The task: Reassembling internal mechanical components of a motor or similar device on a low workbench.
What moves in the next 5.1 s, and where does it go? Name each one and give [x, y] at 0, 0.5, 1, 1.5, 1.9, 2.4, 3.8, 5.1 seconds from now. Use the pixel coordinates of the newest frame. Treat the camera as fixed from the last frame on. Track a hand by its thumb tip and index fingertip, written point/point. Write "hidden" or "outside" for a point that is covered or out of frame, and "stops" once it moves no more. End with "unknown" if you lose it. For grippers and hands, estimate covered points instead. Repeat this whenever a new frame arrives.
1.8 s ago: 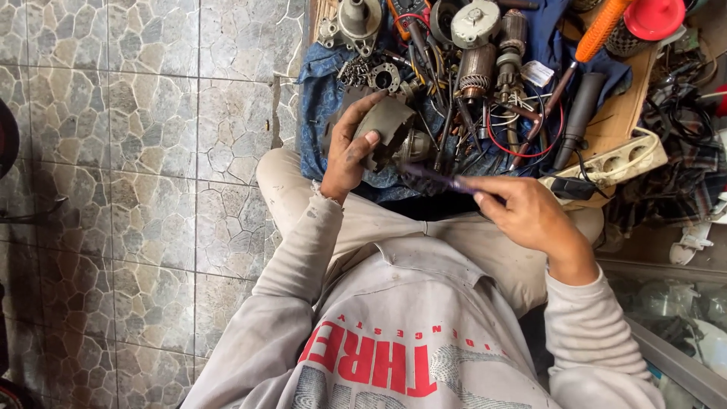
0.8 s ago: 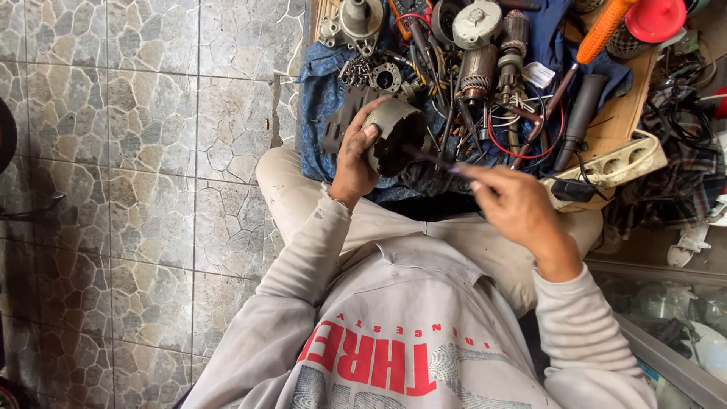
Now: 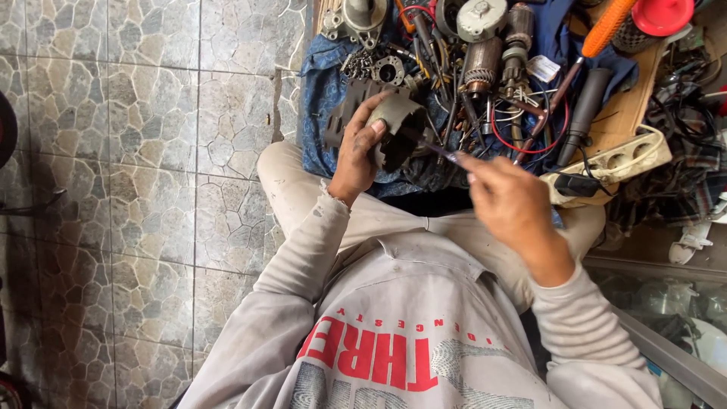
gray-green cylindrical metal motor housing: [396, 130] [394, 134] [381, 121] [391, 129] [383, 124] [386, 131] [383, 142] [383, 128]
purple toothbrush: [448, 155] [433, 189] [449, 165] [447, 162] [443, 166] [430, 163] [424, 180] [428, 174]
left hand: [380, 128]/[391, 95] [385, 139]/[393, 99] [374, 129]/[377, 84] [390, 132]/[391, 97] [381, 123]/[376, 96] [364, 120]/[379, 91] [354, 123]/[377, 99] [361, 119]/[375, 87]
right hand: [474, 181]/[458, 161] [445, 203]/[427, 184] [482, 188]/[467, 170] [467, 178]/[453, 163] [465, 187]/[451, 170] [455, 187]/[440, 169] [455, 199]/[437, 184] [455, 192]/[440, 176]

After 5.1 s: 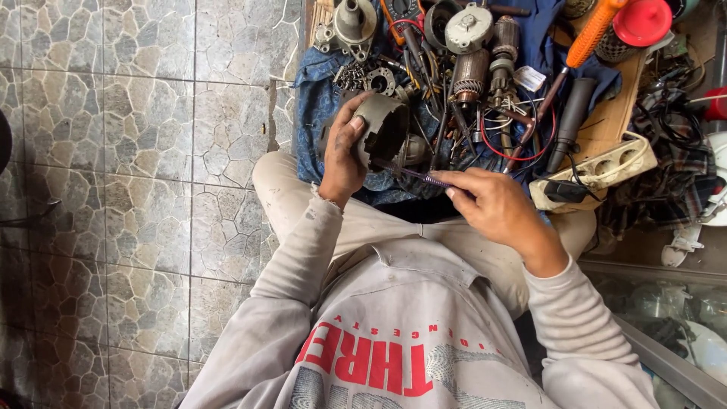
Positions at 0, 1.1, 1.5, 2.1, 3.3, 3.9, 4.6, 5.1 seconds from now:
gray-green cylindrical metal motor housing: [381, 132] [384, 138] [383, 139] [384, 148] [395, 153] [385, 146] [396, 154] [390, 148]
purple toothbrush: [426, 177] [427, 165] [435, 169] [439, 160] [443, 166] [454, 163] [445, 159] [442, 160]
left hand: [359, 123]/[372, 91] [374, 129]/[378, 100] [359, 123]/[370, 110] [379, 132]/[383, 116] [390, 140]/[399, 126] [366, 125]/[384, 127] [391, 141]/[400, 131] [385, 139]/[391, 120]
right hand: [452, 195]/[438, 179] [450, 184]/[435, 169] [459, 188]/[443, 173] [457, 181]/[445, 166] [460, 184]/[449, 168] [478, 181]/[467, 166] [462, 175]/[451, 160] [462, 176]/[451, 162]

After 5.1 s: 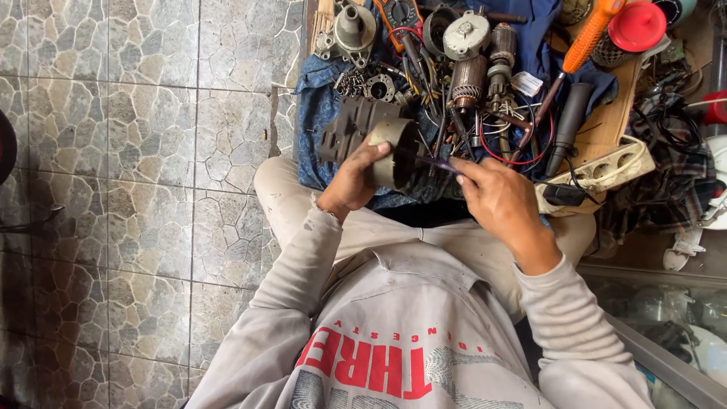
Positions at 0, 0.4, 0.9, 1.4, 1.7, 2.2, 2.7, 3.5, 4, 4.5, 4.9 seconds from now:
gray-green cylindrical metal motor housing: [392, 153] [395, 155] [399, 158] [400, 152] [397, 153] [388, 147] [382, 154] [375, 155] [378, 158] [393, 165] [388, 165]
purple toothbrush: [443, 165] [444, 166] [454, 166] [440, 176] [445, 172] [455, 185] [471, 162] [460, 172] [460, 167] [455, 169] [452, 155]
left hand: [386, 145]/[392, 126] [388, 142]/[397, 131] [388, 138]/[401, 141] [385, 137]/[397, 130] [385, 139]/[395, 123] [380, 143]/[378, 122] [369, 142]/[374, 125] [354, 140]/[372, 131] [366, 142]/[375, 125] [384, 161]/[393, 148] [378, 147]/[388, 144]
right hand: [463, 180]/[452, 166] [463, 184]/[453, 170] [476, 182]/[465, 166] [459, 194]/[448, 181] [465, 188]/[454, 176] [482, 205]/[470, 192] [492, 187]/[483, 169] [486, 193]/[470, 178] [489, 188]/[473, 170] [480, 186]/[462, 173] [474, 178]/[458, 163]

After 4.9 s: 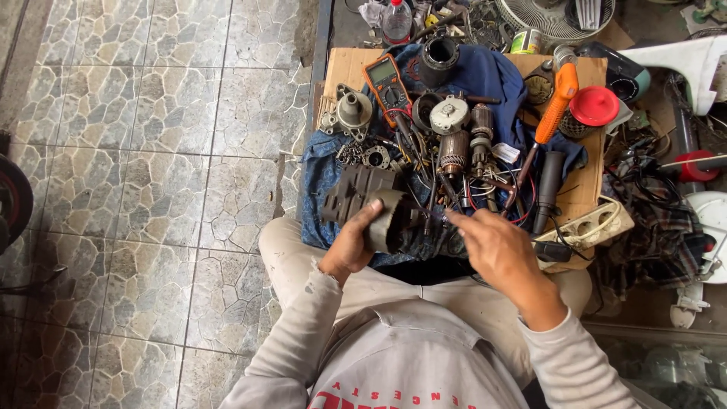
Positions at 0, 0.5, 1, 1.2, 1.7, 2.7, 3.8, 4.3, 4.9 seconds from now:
purple toothbrush: [443, 212] [431, 236] [458, 223] [437, 222] [431, 253] [435, 231] [433, 232] [438, 251] [437, 228]
left hand: [377, 205]/[387, 203] [381, 203]/[375, 195] [375, 195]/[373, 190] [395, 200]/[383, 194] [389, 194]/[378, 192] [374, 199]/[396, 211] [382, 215]/[387, 195] [384, 210]/[377, 194] [386, 200]/[372, 194]
right hand: [464, 232]/[449, 219] [453, 251]/[437, 241] [481, 244]/[468, 227] [454, 240]/[443, 224] [455, 270]/[440, 256] [455, 253]/[440, 236] [453, 249]/[440, 235] [460, 264]/[446, 253] [455, 248]/[443, 230]

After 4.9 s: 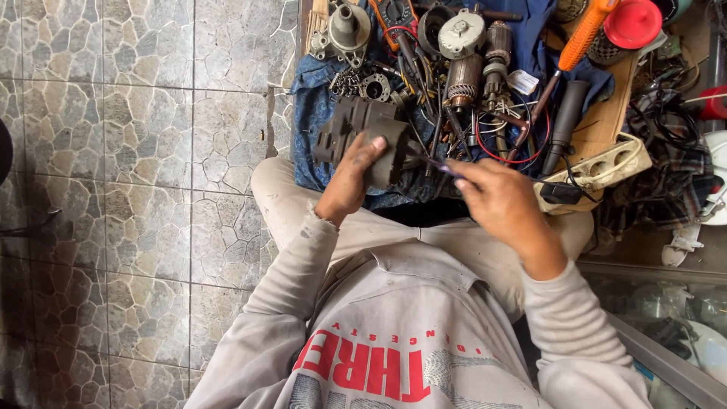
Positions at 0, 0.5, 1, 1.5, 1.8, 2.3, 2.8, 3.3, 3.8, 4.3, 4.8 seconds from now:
purple toothbrush: [441, 167] [432, 186] [434, 173] [431, 187] [445, 166] [432, 171] [428, 190] [431, 174] [455, 175] [469, 170] [456, 167]
left hand: [385, 136]/[368, 129] [376, 133]/[374, 119] [373, 151]/[381, 136] [381, 146]/[384, 125] [388, 157]/[382, 129] [393, 144]/[382, 129] [380, 153]/[387, 134] [383, 147]/[375, 133] [374, 148]/[384, 141] [371, 134]/[382, 134] [371, 139]/[379, 140]
right hand: [461, 188]/[447, 169] [452, 205]/[436, 189] [453, 193]/[439, 175] [451, 201]/[437, 188] [465, 184]/[450, 167] [454, 187]/[440, 174] [448, 207]/[434, 194] [454, 192]/[439, 176] [475, 191]/[460, 177] [491, 187]/[480, 170] [479, 183]/[467, 168]

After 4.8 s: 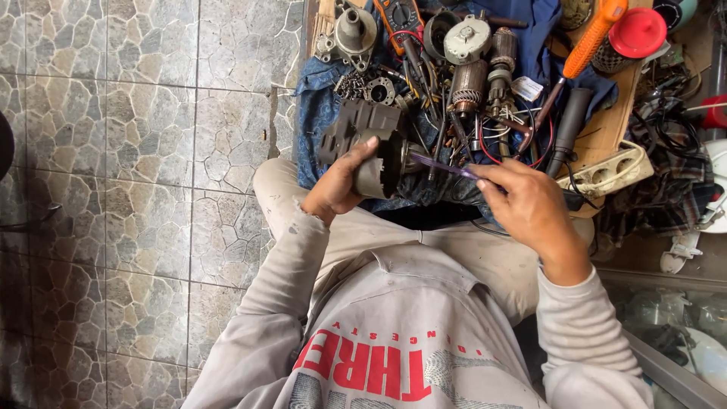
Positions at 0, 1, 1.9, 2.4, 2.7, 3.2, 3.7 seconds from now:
gray-green cylindrical metal motor housing: [378, 164] [394, 172] [388, 160] [397, 169] [380, 163] [392, 166] [399, 163]
purple toothbrush: [459, 170] [443, 173] [457, 179] [445, 165] [459, 169] [448, 172] [441, 189]
left hand: [375, 141]/[383, 142] [398, 142]/[406, 152] [374, 138]/[394, 150] [395, 148]/[408, 155] [377, 134]/[386, 141] [385, 141]/[395, 145] [387, 152]/[402, 144]
right hand: [482, 186]/[469, 171] [462, 184]/[451, 173] [477, 188]/[468, 181] [460, 177]/[449, 166] [482, 184]/[472, 173] [466, 186]/[456, 175] [458, 198]/[449, 184]

